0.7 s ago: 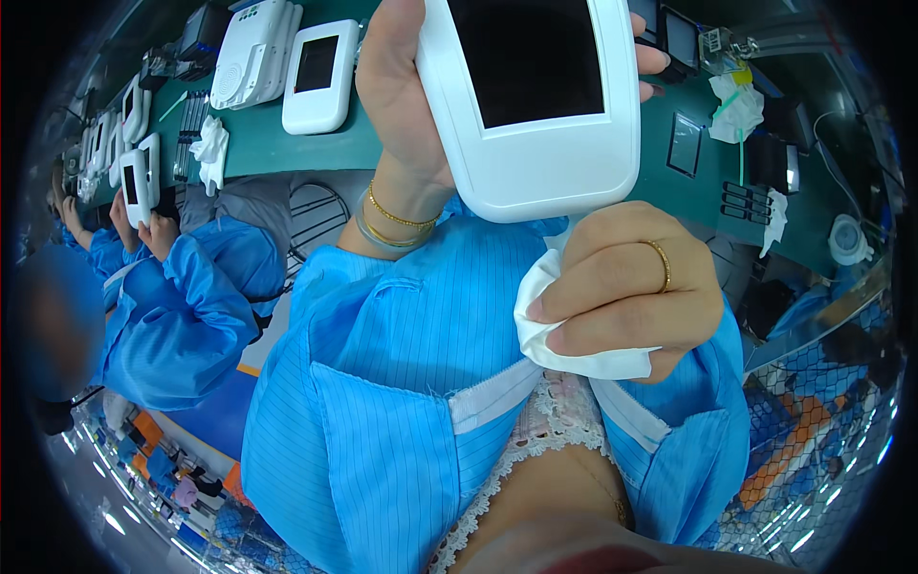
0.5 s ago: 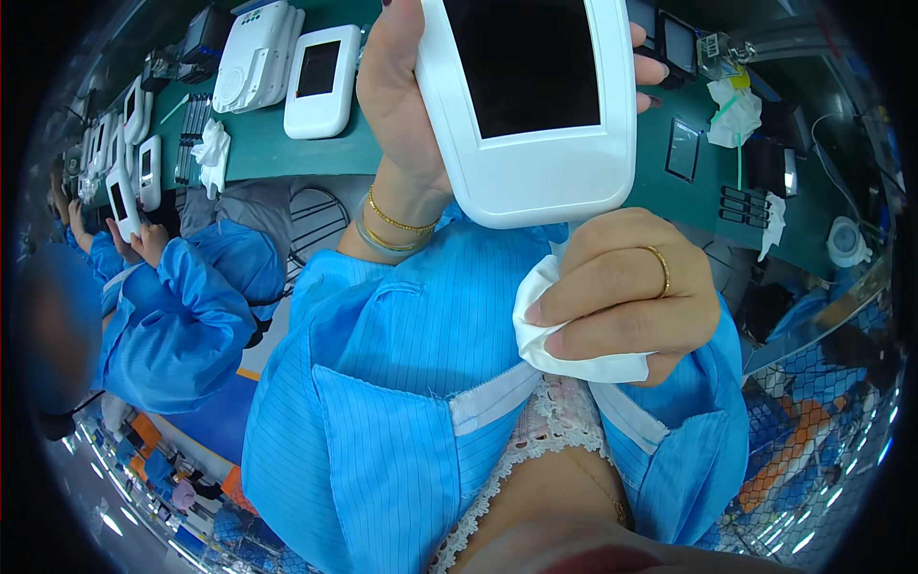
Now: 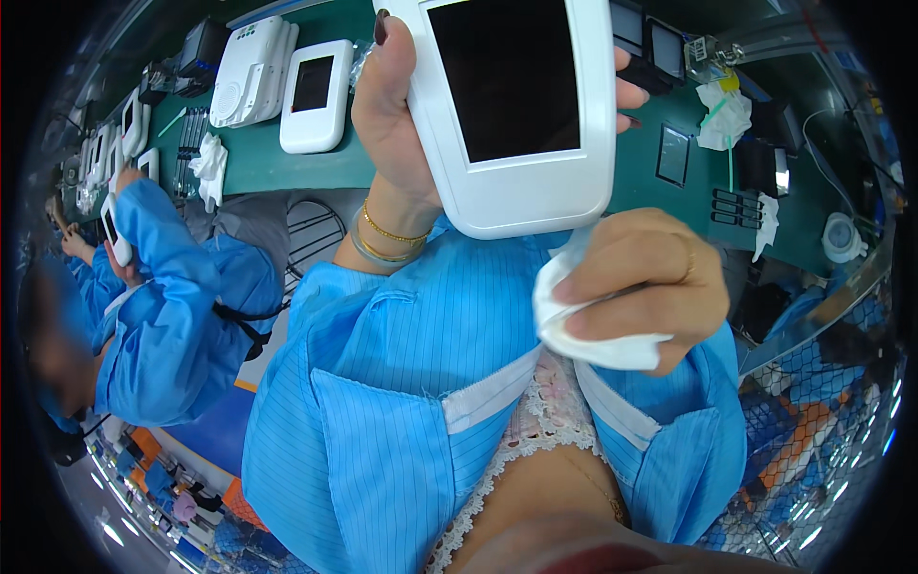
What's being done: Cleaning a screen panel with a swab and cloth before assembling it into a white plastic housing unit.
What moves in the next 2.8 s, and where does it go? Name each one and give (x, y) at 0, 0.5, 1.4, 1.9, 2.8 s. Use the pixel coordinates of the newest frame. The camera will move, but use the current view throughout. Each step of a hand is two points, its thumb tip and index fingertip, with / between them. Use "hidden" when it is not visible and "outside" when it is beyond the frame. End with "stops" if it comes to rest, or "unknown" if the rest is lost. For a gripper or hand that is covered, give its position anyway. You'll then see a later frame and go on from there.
white plastic housing with screen: (509, 112) (528, 111) (560, 147) (561, 144) (572, 143)
white cleaning cloth: (581, 323) (739, 186) (727, 187) stops
black-framed clear screen panel: (666, 49) (666, 49) (666, 49) (673, 51) (569, 65)
left hand: outside (397, 19)/(575, 27) (537, 89)/(564, 107) (548, 125)/(532, 98) (545, 62)/(549, 42)
right hand: (591, 340)/(589, 313) (733, 175)/(734, 163) (683, 71)/(697, 72) (669, 61)/(695, 61) (567, 121)/(612, 58)

